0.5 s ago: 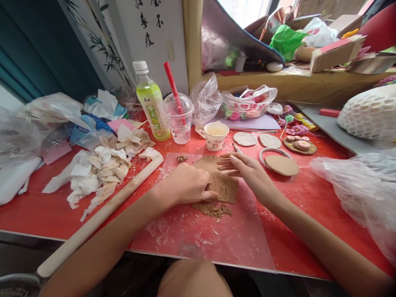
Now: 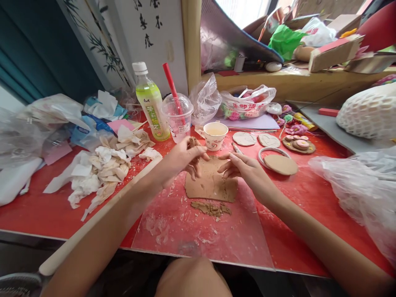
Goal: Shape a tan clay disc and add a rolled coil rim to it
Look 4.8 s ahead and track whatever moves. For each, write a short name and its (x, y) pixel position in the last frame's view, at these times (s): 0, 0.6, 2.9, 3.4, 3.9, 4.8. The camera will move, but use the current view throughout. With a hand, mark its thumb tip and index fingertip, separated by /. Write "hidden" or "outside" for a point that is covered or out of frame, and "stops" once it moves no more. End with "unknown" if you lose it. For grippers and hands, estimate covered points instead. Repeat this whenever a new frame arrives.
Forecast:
small tan clay piece: (192, 144) (198, 155) hidden hidden hidden (180, 132)

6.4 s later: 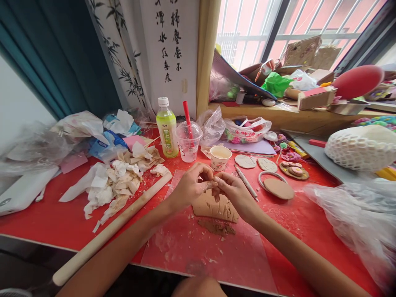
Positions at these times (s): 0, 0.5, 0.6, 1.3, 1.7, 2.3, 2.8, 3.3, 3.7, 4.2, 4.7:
small tan clay piece: (211, 181) (208, 173) (207, 175) (207, 177) (209, 180) (210, 181) (210, 178) (209, 179) (210, 178) (213, 177) (212, 175)
left hand: (218, 182)/(210, 182) (211, 175)/(211, 167) (210, 176)/(208, 174) (206, 178)/(208, 176) (211, 182)/(212, 179) (207, 181)/(211, 178) (211, 184)/(210, 178) (210, 183)/(211, 175) (210, 182)/(210, 179) (211, 182)/(213, 171) (210, 180)/(211, 173)
right hand: (214, 177)/(213, 186) (217, 173)/(209, 175) (216, 175)/(209, 177) (215, 177)/(211, 176) (214, 179)/(212, 180) (213, 180)/(211, 182) (214, 179)/(214, 178) (215, 178)/(212, 181) (215, 177)/(214, 176) (221, 172)/(217, 174) (220, 172)/(216, 173)

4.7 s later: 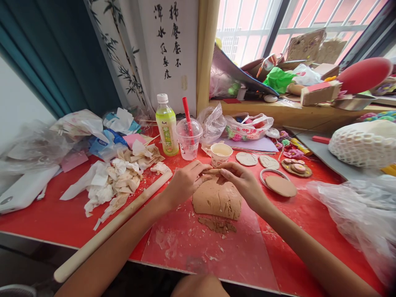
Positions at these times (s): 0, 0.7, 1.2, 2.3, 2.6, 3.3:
small tan clay piece: (212, 172) (215, 176) (212, 174) (211, 177) (210, 178) (213, 183)
left hand: (210, 177)/(212, 170) (213, 182)/(223, 163) (212, 175)/(217, 153) (218, 183)/(221, 163) (204, 176)/(214, 174) (209, 184)/(217, 172)
right hand: (221, 169)/(217, 170) (220, 169)/(209, 175) (217, 173)/(208, 178) (227, 161)/(209, 171) (211, 175)/(202, 189) (212, 178)/(210, 190)

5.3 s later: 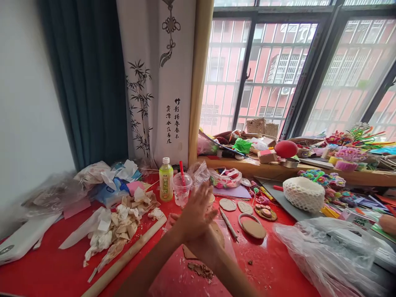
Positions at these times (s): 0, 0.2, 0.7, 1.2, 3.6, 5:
left hand: (215, 216)/(212, 190) (190, 198)/(189, 185) (199, 221)/(197, 206) (193, 223)/(202, 214) (216, 214)/(209, 192) (244, 252)/(238, 213)
right hand: (192, 210)/(179, 211) (189, 216)/(178, 218) (198, 210)/(194, 211) (198, 214)/(195, 204) (200, 204)/(190, 200) unknown

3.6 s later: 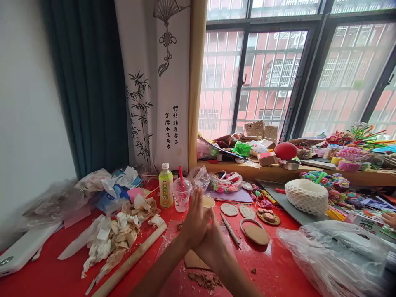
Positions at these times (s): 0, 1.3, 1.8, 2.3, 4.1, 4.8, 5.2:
small tan clay piece: hidden hidden hidden hidden hidden (220, 219) (211, 214)
left hand: (216, 220)/(209, 197) (246, 260)/(239, 218) (261, 221)/(246, 190) unknown

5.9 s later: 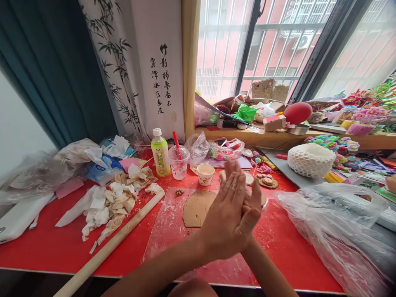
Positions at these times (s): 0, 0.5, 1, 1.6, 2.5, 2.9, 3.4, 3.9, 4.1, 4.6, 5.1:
small tan clay piece: hidden hidden (236, 199) (223, 206) (207, 250) (203, 253) (202, 247) (203, 257) (203, 256) (205, 250) (204, 251)
left hand: (252, 201)/(245, 168) (268, 208)/(251, 167) (242, 170)/(233, 159) (222, 198)/(226, 192) (199, 252)/(207, 248) (188, 270)/(200, 252) (184, 274)/(196, 243) (184, 273)/(200, 248) (186, 277)/(204, 252) (188, 274)/(204, 249) (194, 272)/(209, 249)
right hand: (251, 183)/(232, 166) (267, 199)/(246, 176) (249, 191)/(225, 181) (224, 217)/(215, 206) (215, 247)/(210, 244) (220, 283)/(209, 258) (225, 287)/(213, 249) (229, 282)/(217, 243) (229, 282)/(216, 243) (231, 283)/(220, 243) (227, 285)/(213, 245)

